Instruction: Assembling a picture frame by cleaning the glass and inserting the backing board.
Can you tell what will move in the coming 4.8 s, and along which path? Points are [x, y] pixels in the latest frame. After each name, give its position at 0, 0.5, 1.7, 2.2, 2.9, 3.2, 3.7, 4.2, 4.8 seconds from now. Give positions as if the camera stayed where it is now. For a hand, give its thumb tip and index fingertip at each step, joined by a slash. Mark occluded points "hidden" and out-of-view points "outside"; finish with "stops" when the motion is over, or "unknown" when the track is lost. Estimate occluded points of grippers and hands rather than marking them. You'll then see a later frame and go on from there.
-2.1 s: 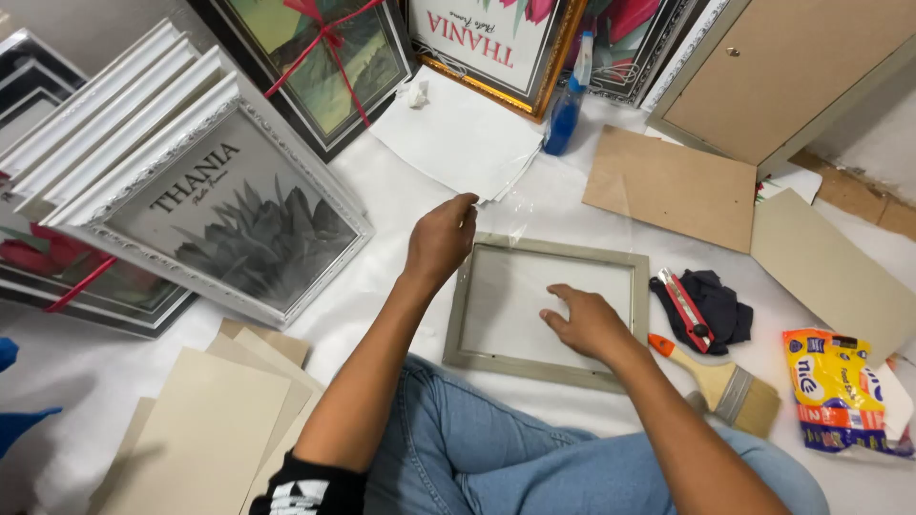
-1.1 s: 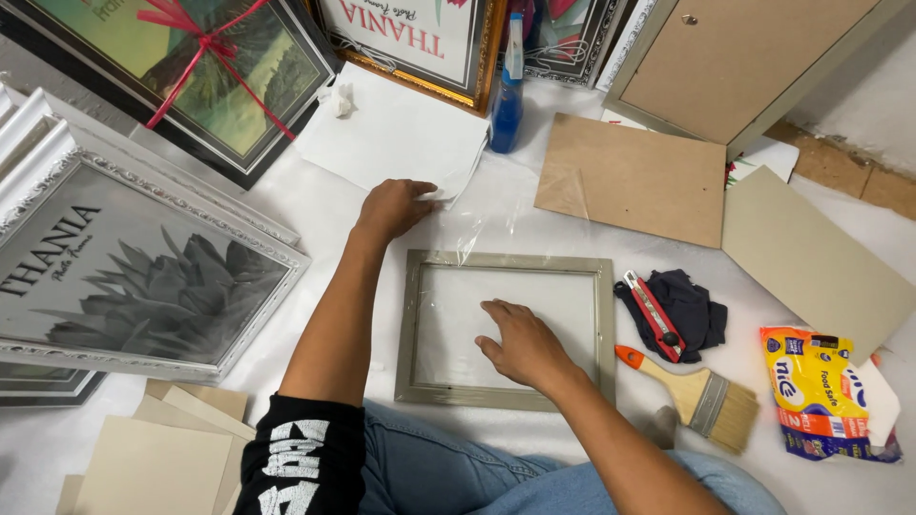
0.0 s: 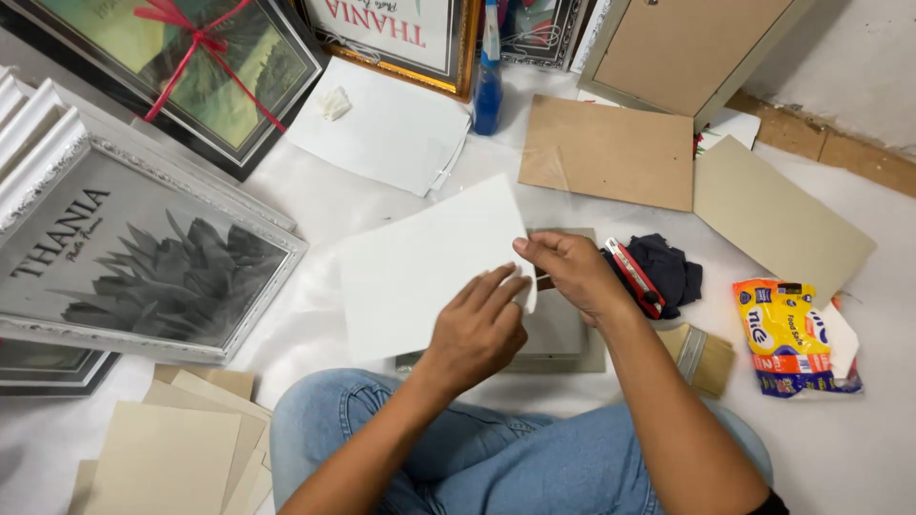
white printed insert sheet: [435, 267] [530, 288] [511, 301] stops
left hand: [520, 308]/[514, 310] [422, 247]/[403, 229] [465, 335]/[457, 268] [453, 335]/[440, 269] [455, 340]/[445, 267] [460, 330]/[447, 266] [469, 314]/[445, 259] [462, 327]/[448, 261] [462, 334]/[449, 260]
right hand: [518, 242]/[521, 246] [599, 272]/[608, 260] [585, 312]/[596, 256] [581, 329]/[591, 259] [582, 337]/[591, 258] [584, 337]/[592, 259] [577, 326]/[589, 257] stops

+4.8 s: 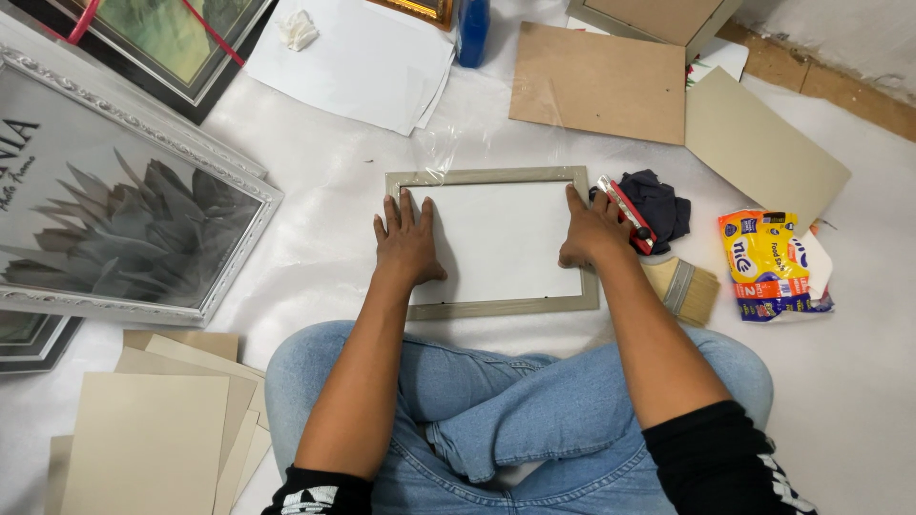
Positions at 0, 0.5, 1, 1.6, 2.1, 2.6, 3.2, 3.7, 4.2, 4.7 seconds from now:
clear plastic film: [494, 137] [494, 137] [494, 137] [494, 137] [487, 140] [494, 225] [496, 237] stops
left hand: [443, 278]/[425, 202] [448, 274]/[427, 200] [451, 269]/[427, 202] [446, 182]/[410, 135] [415, 108]/[396, 97] [427, 265]/[430, 259] [412, 278]/[420, 270] [407, 282]/[415, 274] [398, 288]/[407, 283] [402, 293]/[409, 289]
right hand: [563, 264]/[575, 190] [562, 260]/[570, 186] [564, 260]/[573, 189] [549, 230]/[569, 185] [550, 214]/[562, 205] [583, 207]/[585, 196] [572, 227]/[578, 236] [582, 263]/[587, 260] [589, 270]/[593, 270] [599, 269]/[597, 273]

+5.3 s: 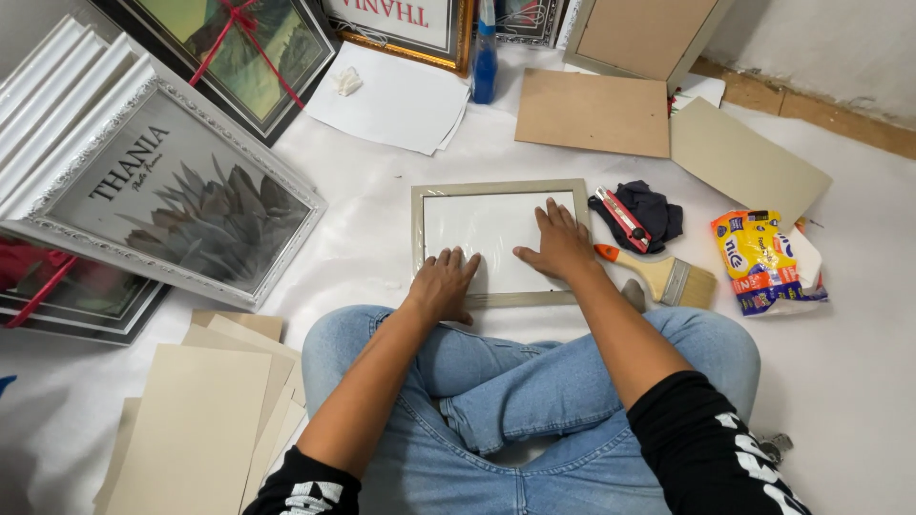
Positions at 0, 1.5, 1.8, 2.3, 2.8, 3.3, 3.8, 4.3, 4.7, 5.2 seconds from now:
grey-backed picture frame: [501, 243] [502, 223] [514, 191] [531, 192] [504, 239] [504, 219] stops
white printed insert sheet: [501, 243] [502, 221] [515, 186] [532, 188] [505, 239] [503, 217] stops
clear plastic film: [501, 243] [502, 223] [514, 188] [532, 189] [505, 239] [501, 221] stops
brown backing board: [594, 113] [594, 113] [594, 113] [594, 113] [594, 113] [594, 113] [594, 113] [594, 113] [601, 118] [625, 95]
left hand: [469, 323]/[476, 253] [448, 274]/[467, 234] [453, 198]/[449, 169] [458, 196]/[457, 176] [447, 286]/[473, 262] [458, 280]/[462, 267] [476, 270]/[472, 228] [473, 250]/[460, 249] [474, 232]/[469, 196] [470, 206]/[451, 176]
right hand: [519, 248]/[539, 211] [540, 270]/[551, 239] [555, 200]/[574, 179] [569, 215]/[591, 173] [561, 239]/[574, 212] [514, 268]/[520, 220] [515, 273]/[521, 245] [580, 165]/[576, 170] [615, 142]/[607, 155] [645, 120]/[645, 126]

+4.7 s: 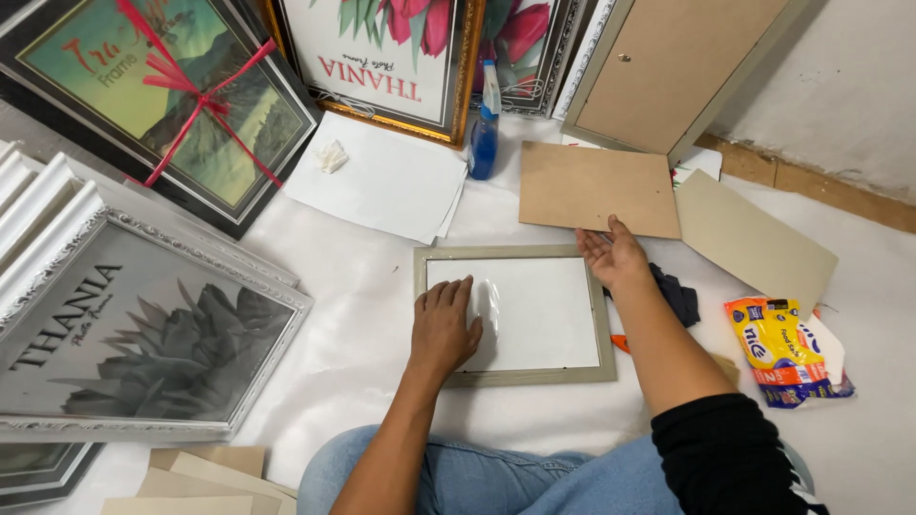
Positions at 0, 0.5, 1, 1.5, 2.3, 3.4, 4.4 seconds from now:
grey-backed picture frame: [512, 315] [512, 315] [512, 315] [512, 315] [510, 317] [534, 229] [509, 313]
clear plastic film: [512, 315] [512, 315] hidden hidden [515, 318] [560, 234] [523, 316]
brown backing board: [598, 190] [636, 184] [436, 291] [439, 263] [627, 188] [737, 207] [675, 204]
left hand: [475, 320]/[469, 280] [476, 301]/[451, 264] [450, 267]/[476, 232] [473, 281]/[468, 256] [514, 387]/[522, 322] [522, 227]/[526, 220] [502, 376]/[517, 361]
right hand: [613, 214]/[605, 226] [657, 209]/[656, 214] [509, 319]/[495, 304] [529, 269]/[544, 237] [679, 216]/[647, 215] [763, 233]/[743, 237] [702, 220]/[686, 228]

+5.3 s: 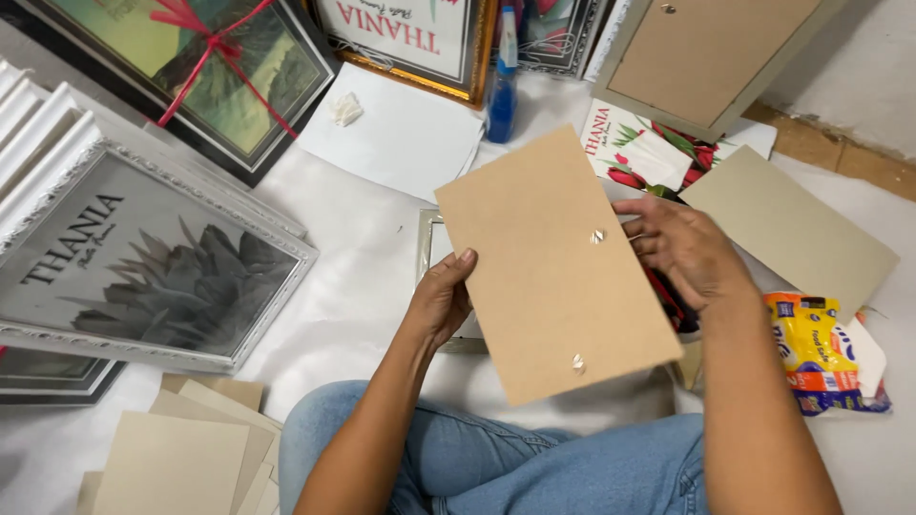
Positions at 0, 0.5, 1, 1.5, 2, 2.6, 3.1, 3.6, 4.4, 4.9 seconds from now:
grey-backed picture frame: [508, 283] [508, 283] [508, 283] [508, 283] [508, 283] [508, 283] [508, 283] [508, 283] [519, 282] [536, 276]
clear plastic film: [503, 295] [480, 307] [480, 307] [480, 307] [480, 307] hidden hidden hidden hidden hidden
brown backing board: [555, 263] [488, 186] [531, 221] [515, 250] [513, 256] [511, 276] stops
left hand: [469, 252]/[483, 251] [441, 246]/[464, 244] [418, 235]/[408, 217] [425, 266]/[423, 243] [428, 266]/[422, 251] [422, 280]/[422, 273] [411, 288]/[410, 275] [408, 294]/[412, 280] [555, 278]/[541, 231] [542, 291]/[557, 228]
right hand: [643, 197]/[617, 207] [594, 210]/[588, 204] [619, 230]/[622, 210] [595, 251]/[593, 245] [595, 269]/[595, 253] [592, 281]/[600, 268] [600, 288]/[609, 287] [600, 290]/[612, 285] [601, 294]/[624, 283] [617, 279]/[621, 279]

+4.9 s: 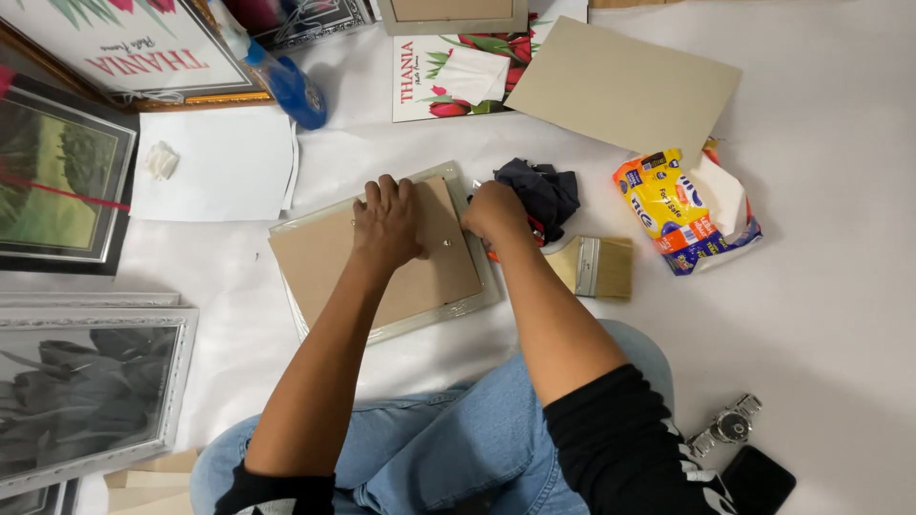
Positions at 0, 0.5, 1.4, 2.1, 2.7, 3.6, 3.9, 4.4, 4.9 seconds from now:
brown backing board: [376, 257] [375, 256] [380, 262] [390, 261] [398, 258] [386, 254] [380, 257] [386, 263] [396, 257]
left hand: [417, 257]/[402, 189] [421, 254]/[400, 186] [422, 259]/[402, 190] [312, 305]/[296, 295] [302, 297]/[291, 289] [314, 288]/[289, 282] [313, 288]/[288, 286] [312, 291]/[295, 293] [324, 298]/[300, 286]
right hand: [465, 222]/[483, 214] [475, 219]/[485, 208] [459, 223]/[472, 213] [466, 240]/[486, 212] [481, 184]/[501, 205] [476, 259]/[494, 258] [452, 265]/[463, 263] [459, 244]/[480, 211] [467, 236]/[491, 213]

